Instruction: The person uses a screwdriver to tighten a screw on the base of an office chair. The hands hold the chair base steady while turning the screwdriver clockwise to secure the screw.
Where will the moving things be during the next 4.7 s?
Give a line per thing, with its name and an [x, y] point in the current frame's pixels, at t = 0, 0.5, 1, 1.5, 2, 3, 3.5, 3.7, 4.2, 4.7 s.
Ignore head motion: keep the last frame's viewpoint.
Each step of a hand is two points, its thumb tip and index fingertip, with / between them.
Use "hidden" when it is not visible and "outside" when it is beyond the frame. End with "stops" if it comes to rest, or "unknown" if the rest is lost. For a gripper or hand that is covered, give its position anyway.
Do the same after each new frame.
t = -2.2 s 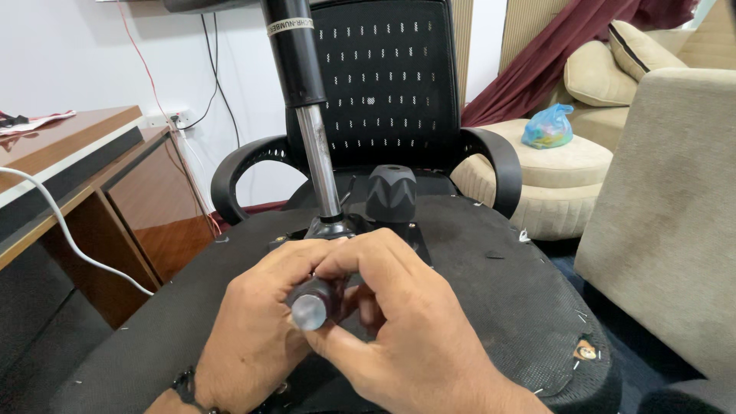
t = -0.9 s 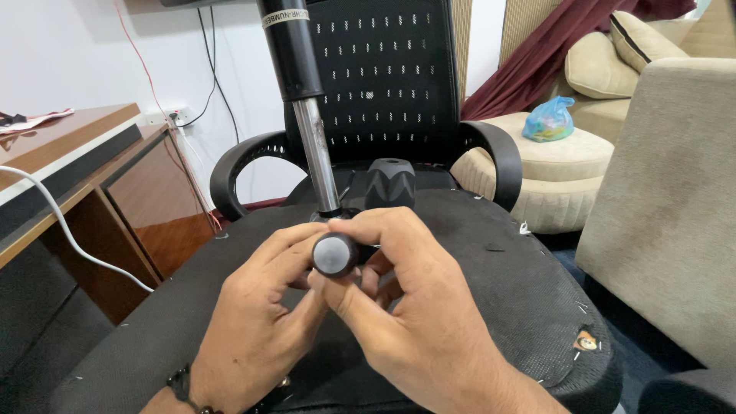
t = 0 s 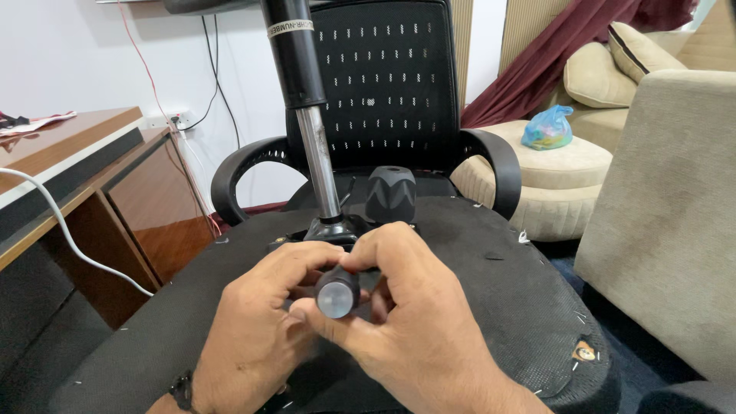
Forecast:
black and red screwdriver with silver end cap: [337, 294] [333, 286] [353, 278] [334, 262] [332, 275] [323, 273] [331, 278] stops
left hand: [357, 300]/[350, 255] [352, 292]/[340, 250] [355, 297]/[343, 245] [351, 282]/[351, 247] [346, 292]/[342, 247] [346, 292]/[338, 245] [351, 293]/[341, 254] [346, 293]/[344, 265] [349, 290]/[352, 272] [352, 294]/[349, 268]
right hand: [305, 311]/[351, 268] [320, 306]/[353, 266] [322, 296]/[366, 264] [328, 300]/[337, 243] [324, 309]/[326, 225] [322, 302]/[321, 245] [327, 310]/[320, 254] [323, 306]/[325, 250] [329, 310]/[320, 250] [320, 300]/[321, 253]

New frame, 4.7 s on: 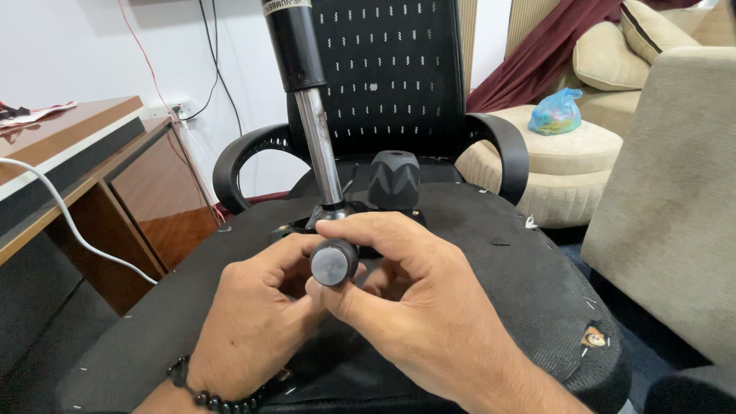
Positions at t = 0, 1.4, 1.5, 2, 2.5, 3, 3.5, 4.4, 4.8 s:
black and red screwdriver with silver end cap: [332, 263] [364, 274] [370, 282] [381, 286] [348, 273] [324, 260] [316, 280] [313, 230] [330, 200]
left hand: [351, 279]/[348, 253] [349, 287]/[355, 243] [350, 293]/[351, 253] [358, 292]/[362, 251] [351, 286]/[355, 241] [342, 270]/[346, 253] [346, 285]/[360, 260] [330, 266]/[335, 248] [347, 252]/[339, 230]
right hand: [317, 283]/[318, 236] [321, 285]/[368, 253] [314, 294]/[353, 260] [318, 289]/[345, 262] [312, 290]/[330, 238] [322, 290]/[319, 216] [315, 303]/[317, 255] [288, 244]/[307, 230] [312, 225]/[332, 210]

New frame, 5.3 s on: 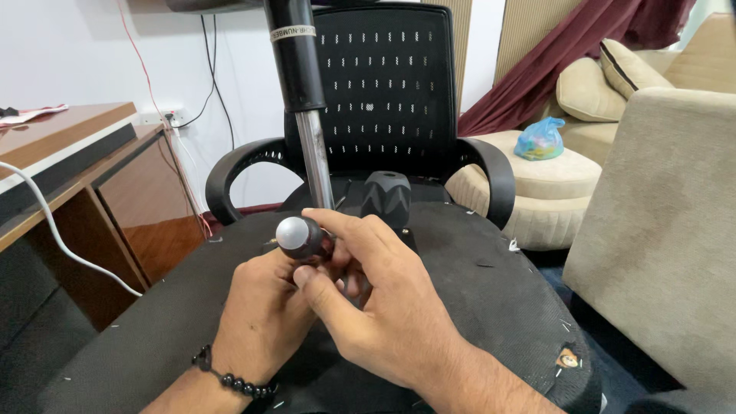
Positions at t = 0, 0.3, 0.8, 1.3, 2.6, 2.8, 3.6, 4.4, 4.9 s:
black and red screwdriver with silver end cap: [300, 238] [330, 244] [323, 233] [322, 257] [306, 259] [304, 258] [310, 264] [322, 278] [315, 266]
left hand: [337, 268]/[342, 263] [336, 274]/[337, 250] [341, 272]/[345, 251] [346, 277]/[347, 264] [342, 281]/[346, 261] [344, 286]/[344, 260] [344, 287]/[344, 266] [355, 281]/[354, 270] [350, 281]/[342, 275]
right hand: [302, 276]/[301, 218] [311, 270]/[336, 242] [324, 267]/[323, 245] [316, 276]/[329, 258] [317, 281]/[323, 256] [316, 282]/[322, 257] [313, 287]/[317, 261] [312, 302]/[306, 272] [322, 290]/[304, 256]

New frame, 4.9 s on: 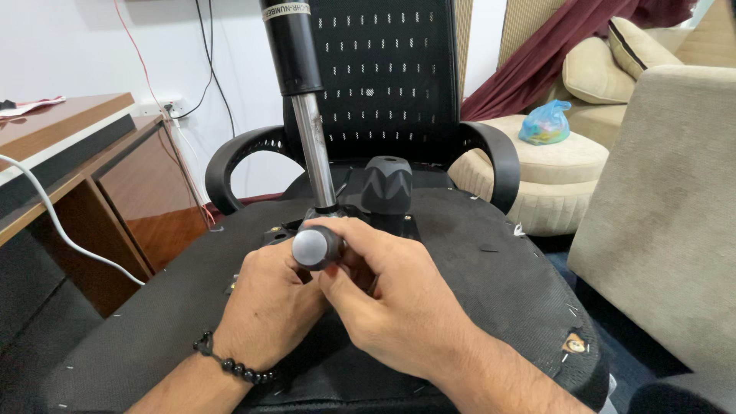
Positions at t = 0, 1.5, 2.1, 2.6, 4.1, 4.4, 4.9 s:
black and red screwdriver with silver end cap: [315, 247] [315, 227] [315, 250] [317, 265] [352, 230] [351, 233] [370, 234]
left hand: [350, 263]/[343, 258] [348, 256]/[351, 243] [343, 264]/[349, 244] [352, 270]/[357, 235] [350, 259]/[350, 235] [346, 255]/[353, 224] [356, 262]/[352, 233]
right hand: [321, 270]/[303, 236] [326, 258]/[316, 219] [315, 267]/[305, 234] [321, 283]/[327, 248] [330, 256]/[362, 251] [321, 254]/[341, 223] [325, 251]/[362, 247]

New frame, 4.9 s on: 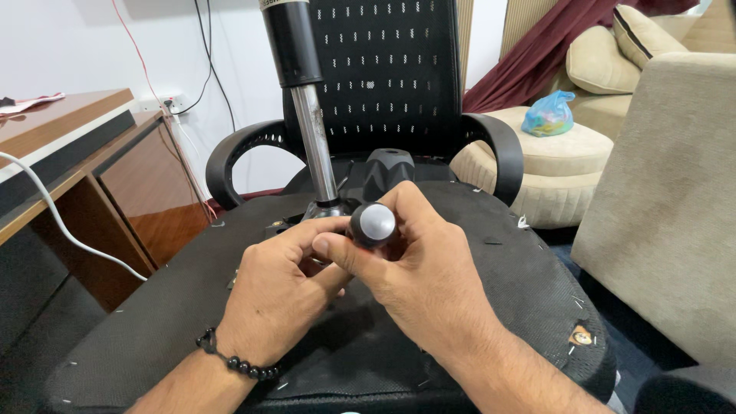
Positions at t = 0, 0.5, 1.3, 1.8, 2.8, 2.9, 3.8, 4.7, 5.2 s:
black and red screwdriver with silver end cap: [374, 227] [326, 215] [333, 220] [356, 227] [338, 233] [342, 234] [336, 231] [336, 235] [338, 214]
left hand: [361, 255]/[355, 226] [346, 247]/[349, 236] [351, 246]/[350, 238] [354, 246]/[359, 223] [346, 254]/[355, 228] [352, 251]/[357, 246] [347, 263]/[351, 249] [348, 260]/[354, 245] [350, 244]/[361, 222]
right hand: [329, 243]/[366, 239] [334, 244]/[333, 211] [332, 249]/[329, 212] [327, 246]/[350, 226] [321, 248]/[337, 234] [315, 249]/[347, 235] [336, 257]/[325, 227] [329, 256]/[323, 224] [328, 250]/[329, 216]

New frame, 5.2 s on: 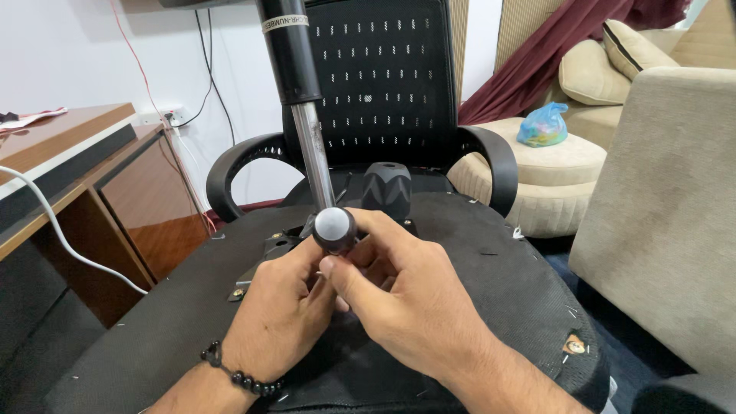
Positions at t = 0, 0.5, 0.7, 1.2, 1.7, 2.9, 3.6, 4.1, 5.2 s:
black and red screwdriver with silver end cap: [335, 230] [341, 228] [345, 247] [356, 260] [351, 245] [339, 236] [354, 263] [354, 257] [335, 257]
left hand: [347, 258]/[358, 236] [346, 260]/[351, 245] [348, 266]/[360, 236] [353, 278]/[362, 243] [349, 276]/[353, 254] [347, 270]/[351, 260] [348, 284]/[354, 259] [355, 277]/[357, 254] [354, 280]/[349, 266]
right hand: [325, 266]/[326, 232] [334, 261]/[334, 244] [329, 263]/[349, 251] [326, 270]/[357, 259] [329, 267]/[354, 251] [335, 274]/[338, 231] [325, 282]/[361, 256] [337, 289]/[332, 240] [332, 295]/[331, 241]

